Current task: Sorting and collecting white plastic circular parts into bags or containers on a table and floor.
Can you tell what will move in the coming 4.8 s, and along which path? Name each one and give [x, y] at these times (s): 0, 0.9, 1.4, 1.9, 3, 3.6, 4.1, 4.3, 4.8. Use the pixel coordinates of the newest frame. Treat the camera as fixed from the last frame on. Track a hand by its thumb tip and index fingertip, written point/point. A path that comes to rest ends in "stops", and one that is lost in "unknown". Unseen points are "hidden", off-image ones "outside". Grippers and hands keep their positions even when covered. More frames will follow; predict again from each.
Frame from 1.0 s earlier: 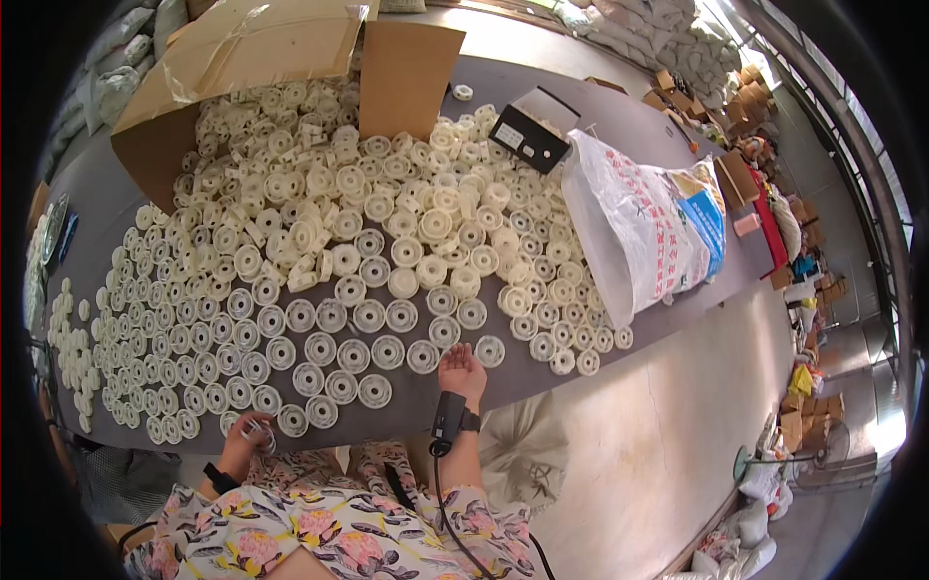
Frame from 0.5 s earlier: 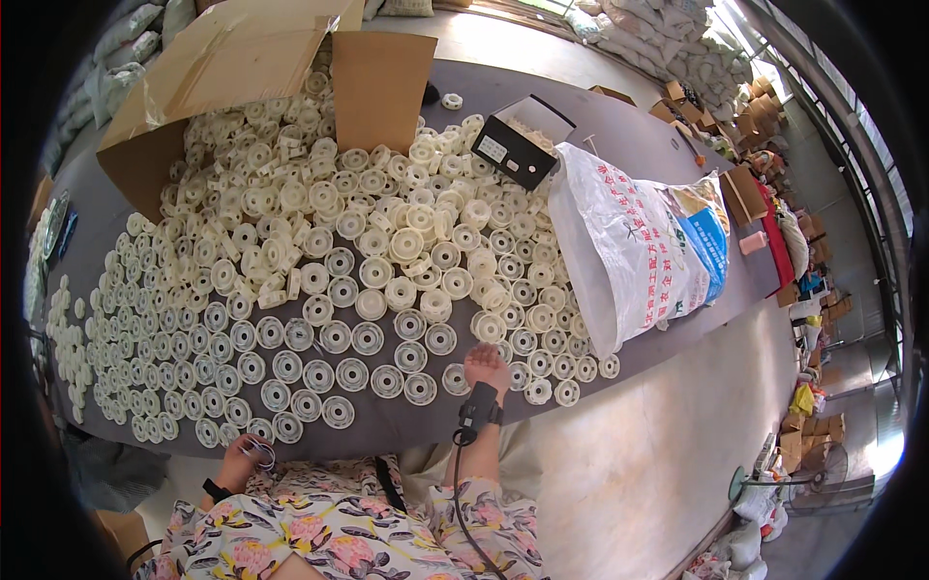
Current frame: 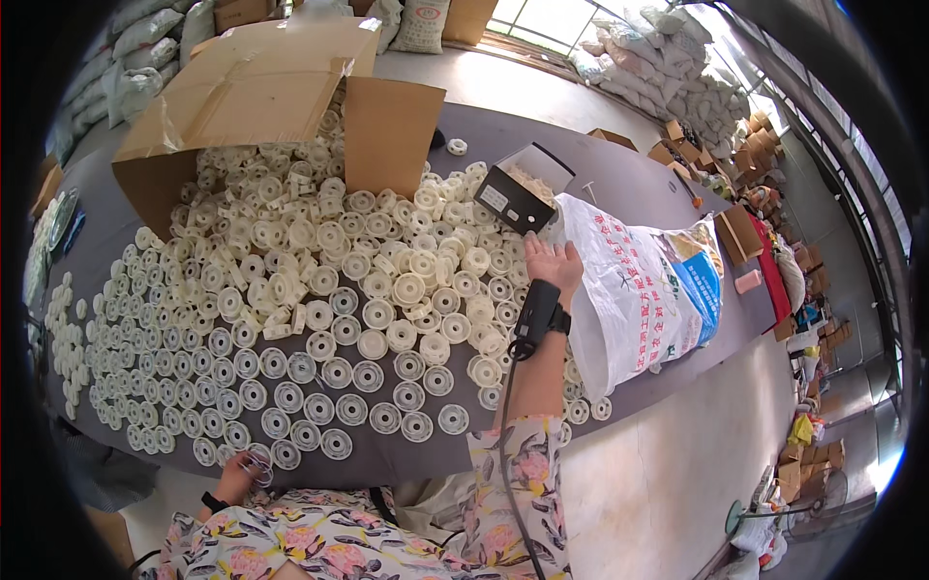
bunch of shiny metal rings: [257, 467] [211, 422] [175, 419] [165, 408] [189, 433] hidden hidden hidden hidden
left hand: [260, 471]/[264, 463] [204, 435]/[202, 410] [164, 446]/[160, 413] [110, 398]/[105, 388] [144, 273]/[138, 262] [136, 294]/[140, 279] [144, 257]/[144, 241] [140, 265]/[142, 254] [56, 362]/[58, 366]
right hand: [557, 256]/[547, 244] [219, 412]/[210, 412] [190, 406]/[186, 416] [163, 399]/[166, 404] [192, 425]/[191, 426] [157, 355]/[158, 355] [198, 412]/[201, 413] [185, 400]/[189, 401] [160, 397]/[167, 401]

